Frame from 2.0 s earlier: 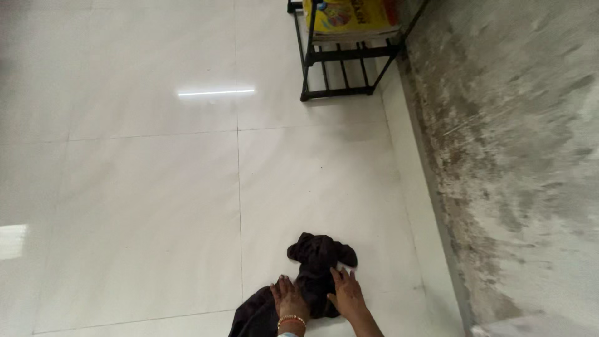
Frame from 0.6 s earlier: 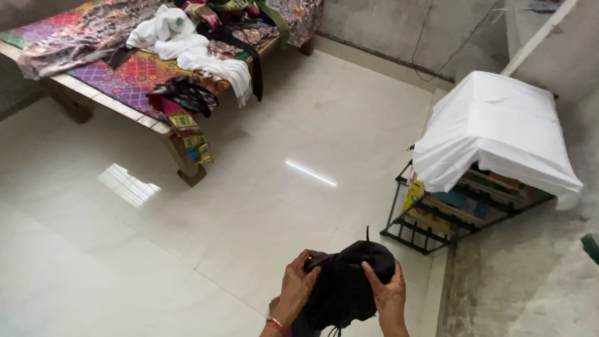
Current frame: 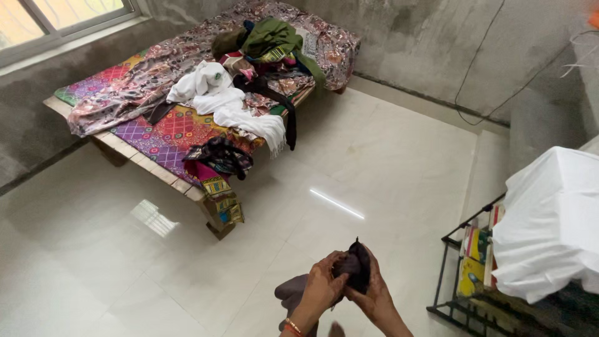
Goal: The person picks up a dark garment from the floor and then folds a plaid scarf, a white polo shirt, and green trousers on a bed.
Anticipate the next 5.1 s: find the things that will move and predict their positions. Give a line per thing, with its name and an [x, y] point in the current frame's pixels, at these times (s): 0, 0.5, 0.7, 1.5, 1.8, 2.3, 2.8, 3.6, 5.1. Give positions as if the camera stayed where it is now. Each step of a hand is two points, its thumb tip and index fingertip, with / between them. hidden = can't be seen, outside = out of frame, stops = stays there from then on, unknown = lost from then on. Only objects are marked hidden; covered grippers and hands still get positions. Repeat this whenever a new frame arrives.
dark brown garment: [348, 271] [350, 190] [355, 167] [341, 83] [338, 66] [319, 39] [312, 13] outside [260, 41]
left hand: [343, 275]/[344, 256] [327, 199]/[333, 185] [325, 181]/[329, 169] [336, 104]/[337, 101] [325, 89]/[326, 85] [304, 60]/[303, 57] [299, 45]/[292, 42] [287, 28]/[283, 28] [252, 93]/[232, 100]
right hand: [345, 285]/[360, 247] [362, 174]/[361, 163] [362, 151]/[364, 139] [349, 83]/[353, 75] [347, 74]/[347, 74] [331, 70]/[329, 66] [328, 24]/[326, 22] outside [240, 89]/[235, 92]

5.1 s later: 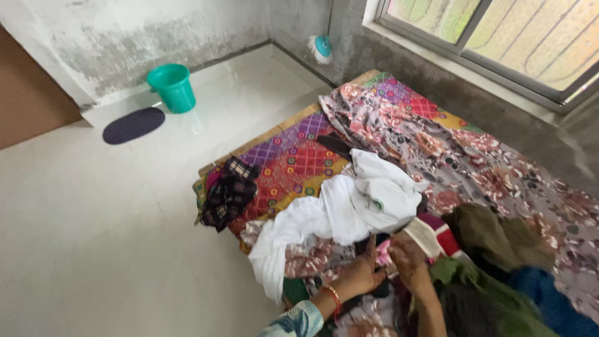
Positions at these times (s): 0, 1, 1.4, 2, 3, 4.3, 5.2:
dark plaid scarf: [228, 194] [228, 194] [257, 194] [309, 194] [409, 279] [383, 181] [383, 180]
left hand: [385, 277]/[368, 236] [293, 233]/[293, 208] [281, 210]/[288, 197] [316, 205]/[328, 195] [365, 261]/[374, 258] [415, 184]/[432, 200] [479, 221]/[513, 199]
right hand: [396, 254]/[395, 244] [310, 236]/[316, 229] [299, 212]/[305, 209] [306, 213]/[340, 218] [456, 327]/[498, 323] [408, 236]/[439, 236] [505, 229]/[520, 223]

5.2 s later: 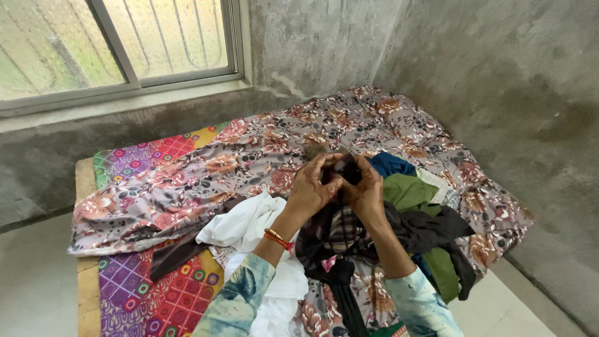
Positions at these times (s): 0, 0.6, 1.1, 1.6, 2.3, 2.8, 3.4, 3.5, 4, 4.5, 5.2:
dark plaid scarf: [335, 220] [343, 229] [306, 214] [337, 239] [318, 216] [313, 211] [323, 212] [326, 214] [321, 258] [332, 238] [330, 243]
left hand: [342, 181]/[335, 155] [341, 178]/[338, 166] [253, 136]/[249, 130] [340, 215]/[336, 193] [294, 186]/[283, 171] [270, 178]/[260, 169] [269, 184]/[257, 176] [273, 190]/[261, 182] [285, 205]/[271, 198] [310, 199]/[299, 195] [329, 219]/[329, 210]
right hand: [349, 171]/[346, 161] [345, 188]/[351, 177] [347, 247]/[348, 238] [342, 213]/[335, 210] [356, 221]/[349, 212] [367, 234]/[366, 218] [379, 212]/[381, 214] [379, 213]/[378, 215] [362, 232]/[362, 219] [356, 232]/[342, 210] [353, 231]/[340, 211]

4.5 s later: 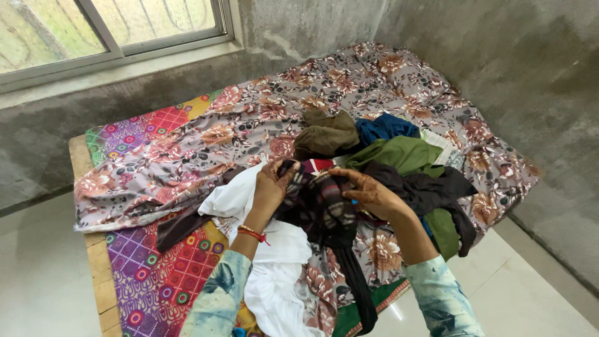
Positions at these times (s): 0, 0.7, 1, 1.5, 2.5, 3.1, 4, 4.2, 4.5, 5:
dark plaid scarf: [320, 204] [319, 209] [317, 203] [324, 219] [314, 226] [301, 208] [320, 194] [315, 196] [313, 230] [320, 273]
left hand: [297, 166]/[286, 162] [317, 185]/[317, 176] [313, 181]/[315, 170] [315, 179]/[318, 173] [328, 190]/[324, 181] [280, 160]/[279, 154] [244, 174]/[241, 168] [235, 182]/[230, 179] [237, 203]/[229, 201] [252, 241]/[244, 236]
right hand: [343, 197]/[329, 175] [341, 195]/[328, 176] [337, 195]/[335, 175] [341, 188]/[345, 183] [331, 191]/[338, 180] [339, 254]/[341, 241] [397, 198]/[401, 189] [391, 208]/[399, 194] [388, 230]/[389, 219] [389, 279]/[390, 261]

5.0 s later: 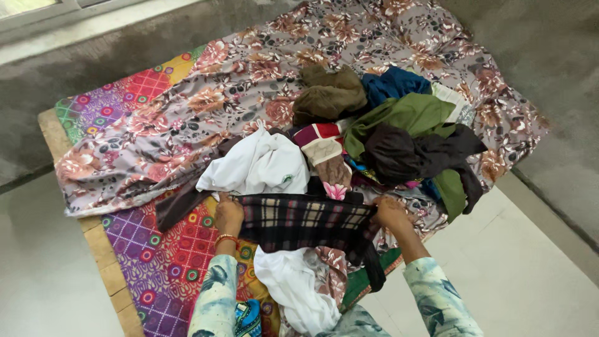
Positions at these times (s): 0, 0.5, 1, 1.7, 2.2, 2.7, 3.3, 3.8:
dark plaid scarf: [307, 223] [304, 243] [321, 246] [330, 246] [327, 245] [322, 247] [322, 244] [314, 244]
left hand: [236, 198]/[226, 194] [251, 242]/[246, 237] [279, 280]/[273, 274] [295, 284]/[289, 280] [289, 295]/[285, 284] [287, 288]/[278, 287] [288, 287]/[274, 284] [274, 284]/[263, 287]
right hand: [374, 223]/[375, 206] [343, 239]/[341, 219] [288, 291]/[284, 270] [309, 271]/[304, 269] [276, 273]/[288, 256] [278, 248]/[283, 250] [277, 259]/[264, 246] [283, 256]/[275, 243]

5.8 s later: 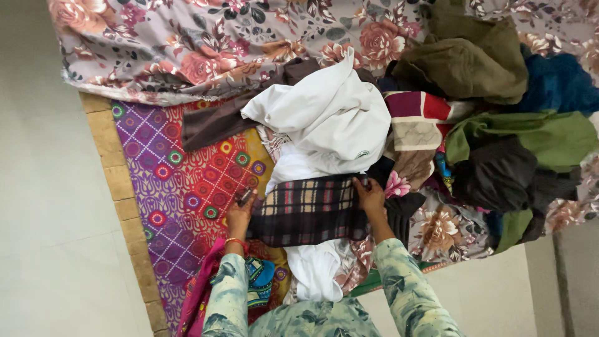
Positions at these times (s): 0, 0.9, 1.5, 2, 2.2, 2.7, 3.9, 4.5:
dark plaid scarf: [307, 211] [309, 196] [311, 204] [288, 199] [284, 204] [277, 206] stops
left hand: [247, 200]/[250, 191] [260, 206]/[243, 197] [265, 225]/[250, 211] [268, 228]/[249, 211] [260, 222]/[245, 212] [259, 204]/[254, 198] [264, 219]/[253, 217] [251, 218]/[245, 214]
right hand: [355, 181]/[368, 178] [360, 198]/[378, 190] [363, 216]/[378, 208] [299, 213]/[309, 201] [280, 219]/[289, 206] [259, 233]/[262, 216] [307, 207]/[313, 188] [297, 217]/[303, 201]

